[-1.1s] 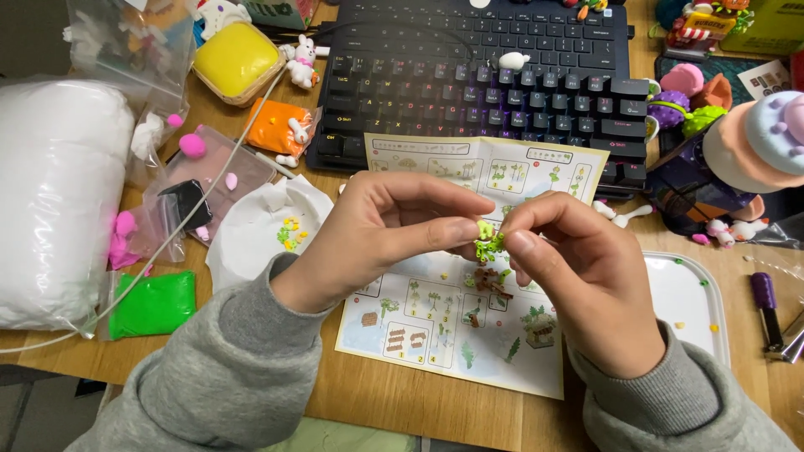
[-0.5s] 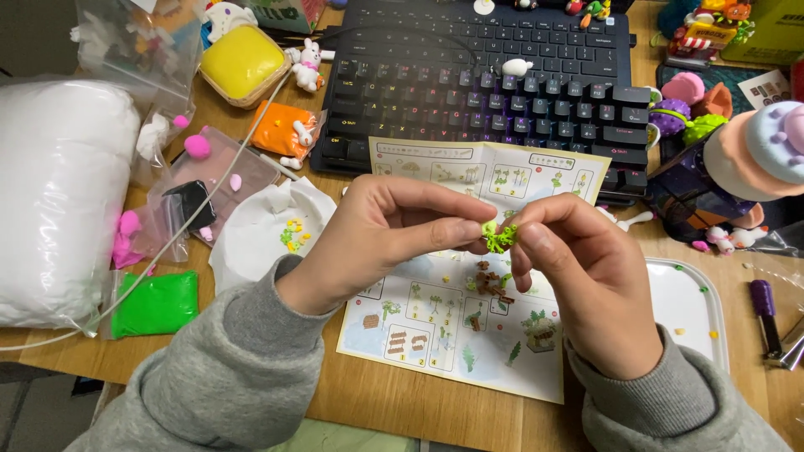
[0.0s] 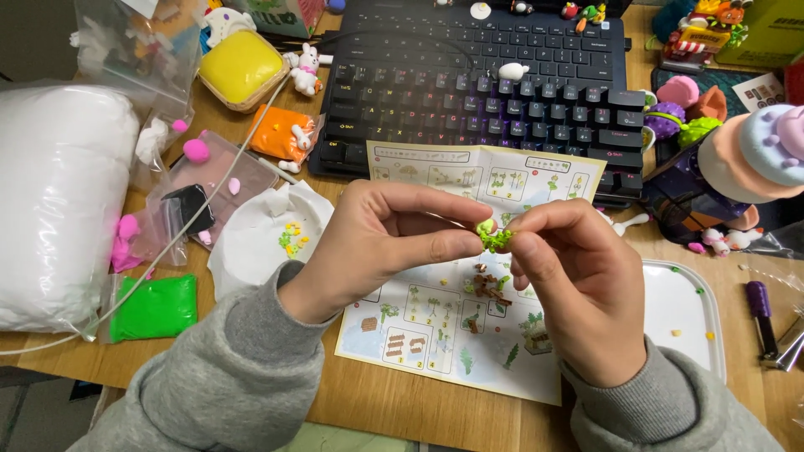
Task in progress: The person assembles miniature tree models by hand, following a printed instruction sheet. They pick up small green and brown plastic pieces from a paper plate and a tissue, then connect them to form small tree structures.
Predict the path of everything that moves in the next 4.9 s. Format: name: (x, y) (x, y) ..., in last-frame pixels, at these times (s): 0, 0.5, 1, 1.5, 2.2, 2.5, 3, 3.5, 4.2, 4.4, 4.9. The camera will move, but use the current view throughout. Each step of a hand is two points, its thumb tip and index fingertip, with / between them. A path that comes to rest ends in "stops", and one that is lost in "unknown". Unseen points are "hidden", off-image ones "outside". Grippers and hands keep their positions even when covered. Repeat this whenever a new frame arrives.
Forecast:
left hand: (474, 249)/(488, 213) (469, 233)/(479, 211) (474, 229)/(477, 215) (468, 223)/(485, 200) (469, 237)/(487, 200) (470, 234)/(502, 209) (470, 228)/(498, 210) (473, 234)/(499, 219) (473, 239)/(500, 227) (473, 237)/(499, 226) (476, 241)/(487, 210)
right hand: (522, 237)/(520, 235) (505, 249)/(512, 236) (504, 247)/(508, 241) (522, 229)/(517, 233) (516, 234)/(509, 221) (507, 242)/(499, 217) (505, 239)/(503, 217) (509, 234)/(503, 221) (514, 236)/(501, 241) (505, 242)/(497, 249) (499, 236)/(494, 232)

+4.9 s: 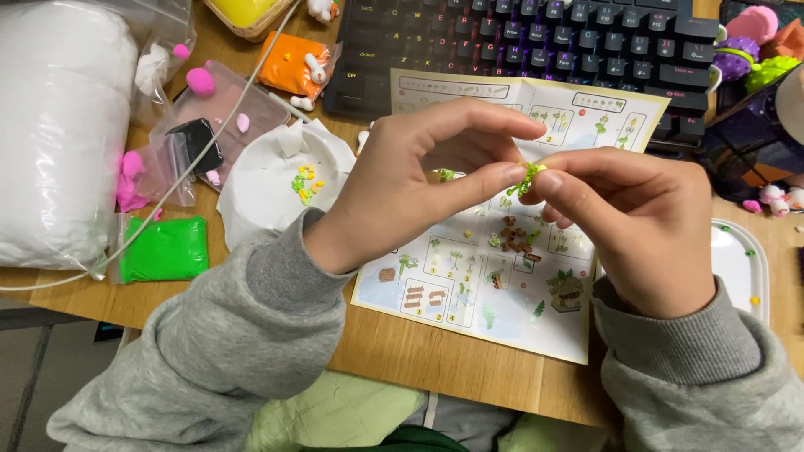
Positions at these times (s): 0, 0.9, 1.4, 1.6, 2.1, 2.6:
green miniature tree leaf assembly: (529, 177) (526, 175) (514, 172) (492, 190) hidden hidden
left hand: (519, 175)/(536, 137) (522, 172)/(534, 142) (506, 172)/(531, 160) (483, 181)/(506, 179) (478, 157)/(463, 186) (541, 187)/(544, 184)
right hand: (539, 176)/(532, 172) (539, 180)/(530, 175) (555, 221)/(545, 217) (554, 223)/(541, 215) (566, 219)/(560, 202) (539, 198)/(532, 189)

